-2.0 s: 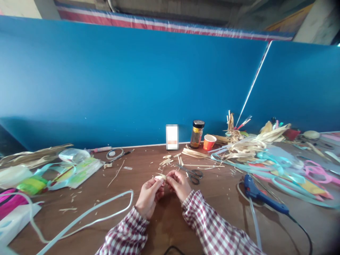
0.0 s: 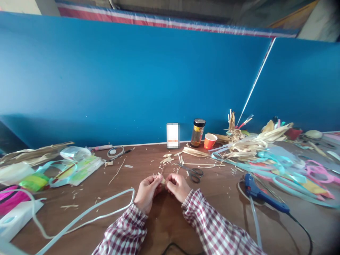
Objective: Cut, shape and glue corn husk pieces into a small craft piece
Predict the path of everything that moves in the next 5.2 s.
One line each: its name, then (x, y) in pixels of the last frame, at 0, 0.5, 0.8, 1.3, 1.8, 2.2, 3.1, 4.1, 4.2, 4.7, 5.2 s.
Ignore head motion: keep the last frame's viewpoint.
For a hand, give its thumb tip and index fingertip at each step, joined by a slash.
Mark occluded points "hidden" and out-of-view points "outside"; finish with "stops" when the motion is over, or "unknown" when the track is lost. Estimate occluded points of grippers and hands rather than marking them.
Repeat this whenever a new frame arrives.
small V-shaped corn husk piece: (162, 178) (162, 179) (162, 179) (167, 179) (168, 182) (168, 182) (168, 182) (164, 173) stops
left hand: (164, 175)/(163, 180) (164, 175)/(163, 180) (163, 175)/(162, 179) (160, 173)/(160, 175) (159, 172)/(160, 174) (143, 168)/(145, 168) (162, 179)/(164, 180) (166, 178)/(164, 178) (165, 177)/(163, 178) (165, 176)/(164, 178) (166, 178)/(164, 175)
right hand: (165, 182)/(166, 185) (165, 182)/(166, 186) (163, 182)/(165, 185) (171, 182)/(173, 182) (178, 185)/(178, 187) (188, 180)/(189, 181) (202, 182)/(200, 182) (168, 177)/(169, 179) (167, 176)/(167, 178) (167, 177)/(168, 181) (168, 179)/(167, 181)

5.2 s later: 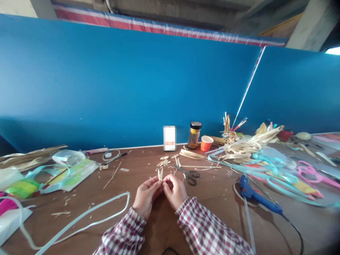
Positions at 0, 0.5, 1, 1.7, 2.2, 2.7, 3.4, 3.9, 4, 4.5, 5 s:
small V-shaped corn husk piece: (160, 175) (160, 175) (160, 174) (165, 177) (167, 178) (166, 177) (166, 188) stops
left hand: (163, 182)/(160, 178) (162, 181)/(160, 181) (162, 181)/(159, 181) (167, 183)/(163, 183) (167, 184)/(164, 183) (167, 185)/(164, 183) (166, 182)/(166, 181) (166, 182)/(165, 182) (166, 182)/(164, 181) (165, 181)/(167, 182) (165, 182)/(166, 184)
right hand: (164, 182)/(163, 184) (164, 184)/(163, 185) (165, 184)/(161, 185) (166, 178)/(165, 183) (166, 180)/(165, 183) (166, 179)/(165, 184) (168, 175)/(164, 175) (165, 181)/(164, 180) (165, 181)/(164, 181) (167, 178)/(166, 181) (167, 178)/(165, 180)

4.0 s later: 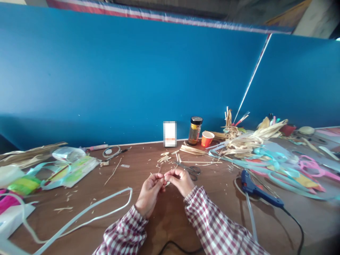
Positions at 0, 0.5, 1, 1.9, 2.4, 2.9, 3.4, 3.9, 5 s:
left hand: (166, 178)/(164, 177) (165, 177)/(168, 178) (165, 178)/(166, 180) (166, 179)/(167, 182) (165, 180)/(166, 182) (161, 183)/(161, 184) (161, 186)/(161, 186) (161, 186)/(161, 188) (166, 181)/(164, 180)
right hand: (165, 177)/(165, 177) (168, 174)/(166, 177) (167, 174)/(165, 176) (167, 176)/(166, 180) (166, 176)/(165, 180) (171, 172)/(171, 176) (170, 172)/(170, 176) (170, 172)/(170, 176) (168, 176)/(167, 180)

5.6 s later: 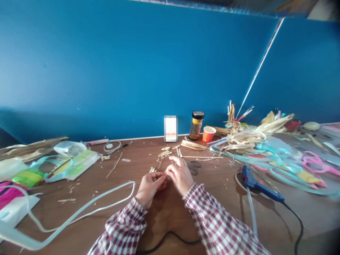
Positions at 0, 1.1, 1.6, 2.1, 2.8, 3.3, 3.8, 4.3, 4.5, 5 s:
small V-shaped corn husk piece: (166, 175) (166, 174) (165, 170) (165, 168) (165, 168) (165, 168) (165, 169) (166, 169) (166, 169) (163, 167)

